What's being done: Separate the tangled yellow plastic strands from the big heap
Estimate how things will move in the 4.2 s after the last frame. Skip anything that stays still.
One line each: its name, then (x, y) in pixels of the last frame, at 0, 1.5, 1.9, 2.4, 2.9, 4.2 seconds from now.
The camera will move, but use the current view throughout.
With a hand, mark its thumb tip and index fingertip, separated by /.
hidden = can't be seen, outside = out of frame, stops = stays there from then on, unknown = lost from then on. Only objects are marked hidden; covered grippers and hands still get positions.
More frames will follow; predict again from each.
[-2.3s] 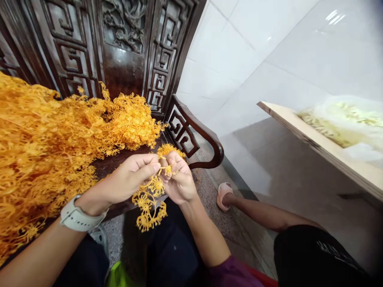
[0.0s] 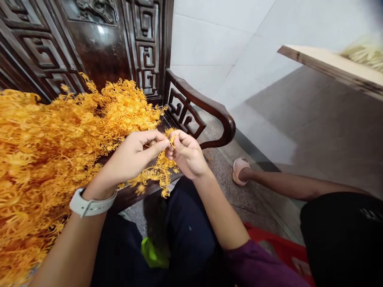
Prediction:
yellow plastic branched strand: (160, 166) (127, 159) (129, 157) (144, 155) (131, 159) (167, 192)
left hand: (172, 143)/(172, 152) (129, 115)/(127, 123) (136, 118)/(134, 125) (144, 118)/(143, 124) (130, 108)/(141, 118) (173, 179)/(150, 180)
right hand: (171, 137)/(171, 142) (193, 145)/(191, 143) (178, 139)/(176, 139) (149, 148)/(151, 142) (145, 168)/(140, 152) (172, 163)/(171, 163)

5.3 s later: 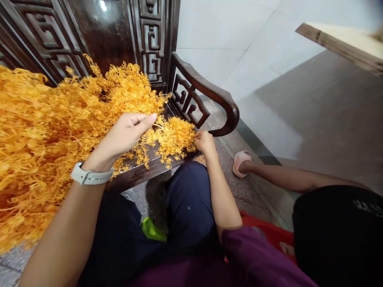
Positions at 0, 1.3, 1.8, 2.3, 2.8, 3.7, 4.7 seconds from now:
yellow plastic branched strand: (151, 137) (163, 146) (167, 152) (170, 161) (165, 170) (153, 145) (159, 145)
left hand: (162, 117)/(138, 133) (172, 141)/(164, 142) (172, 147)/(157, 155) (184, 160)/(160, 165) (177, 163)/(158, 172) (167, 132)/(162, 139) (168, 129)/(164, 133)
right hand: (195, 139)/(193, 137) (168, 123)/(169, 136) (167, 127)/(172, 142) (174, 125)/(175, 148) (187, 111)/(182, 139) (204, 115)/(196, 118) (186, 119)/(175, 125)

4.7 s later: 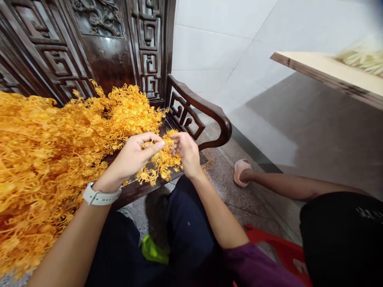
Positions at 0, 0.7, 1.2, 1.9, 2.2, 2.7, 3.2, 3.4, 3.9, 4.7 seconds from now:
yellow plastic branched strand: (158, 159) (130, 155) (139, 157) (146, 166) (145, 153) (143, 140) (146, 138) (146, 138) (151, 137) (155, 162)
left hand: (166, 144)/(163, 148) (133, 124)/(129, 127) (145, 129)/(141, 137) (159, 134)/(158, 139) (139, 123)/(142, 120) (129, 125)/(111, 104) (130, 128)/(107, 103) (128, 125)/(111, 109) (117, 117)/(113, 117) (152, 130)/(159, 129)
right hand: (182, 135)/(173, 140) (200, 129)/(198, 137) (199, 134)/(197, 134) (164, 147)/(160, 152) (157, 156)/(156, 152) (171, 147)/(175, 141) (179, 142)/(184, 137) (180, 142)/(184, 137) (183, 139)/(185, 137) (141, 167)/(141, 168)

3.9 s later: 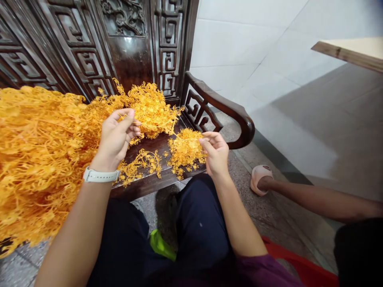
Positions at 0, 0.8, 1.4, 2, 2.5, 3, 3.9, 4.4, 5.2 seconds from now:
yellow plastic branched strand: (168, 134) (170, 159) (207, 139) (217, 138) (221, 142) (240, 141) (224, 144) (226, 144) (225, 138)
left hand: (137, 112)/(133, 113) (171, 126)/(177, 126) (192, 159)/(190, 159) (198, 169)/(201, 173) (196, 170)/(207, 176) unknown
right hand: (199, 138)/(202, 136) (156, 162)/(155, 164) (191, 132)/(182, 144) (212, 124)/(198, 141) (210, 127)/(195, 135) (236, 127)/(217, 132) (224, 129)/(212, 138) unknown

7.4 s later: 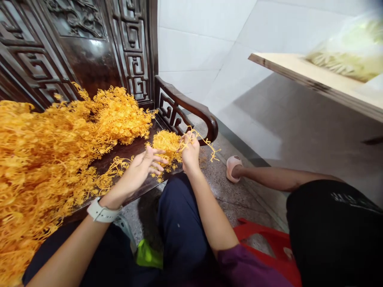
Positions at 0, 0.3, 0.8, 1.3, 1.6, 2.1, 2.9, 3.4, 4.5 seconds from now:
yellow plastic branched strand: (193, 137) (181, 142) (171, 147) (172, 144) (170, 146) (178, 143) (197, 139) (183, 140) (184, 138)
left hand: (157, 145)/(164, 152) (152, 146)/(148, 146) (155, 152)/(153, 143) (145, 146)/(147, 152) (142, 146)/(144, 152) (161, 161)/(159, 168) (166, 183)/(173, 188) (159, 154)/(161, 165) (159, 183)/(158, 195)
right hand: (186, 129)/(184, 139) (178, 132)/(173, 138) (149, 151)/(155, 151) (158, 144)/(157, 151) (156, 145)/(156, 152) (172, 133)/(171, 141) (193, 128)/(192, 137) (179, 130)/(176, 140) (169, 139)/(172, 146)

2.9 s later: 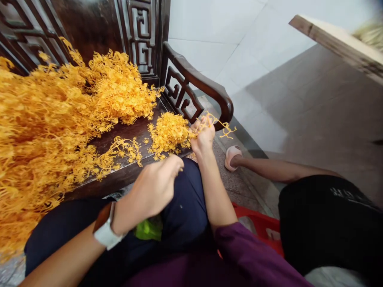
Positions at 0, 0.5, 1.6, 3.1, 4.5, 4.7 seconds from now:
yellow plastic branched strand: (208, 124) (198, 122) (196, 121) (191, 129) (142, 108) (135, 136)
left hand: (175, 169)/(181, 174) (170, 136)/(169, 149) (168, 168)/(167, 181) (160, 113)/(162, 117) (120, 117)/(131, 127) (135, 121)/(144, 124)
right hand: (205, 110)/(202, 121) (194, 110)/(188, 122) (179, 121)/(181, 129) (174, 124)/(176, 135) (166, 117)/(166, 126) (161, 124)/(162, 130)

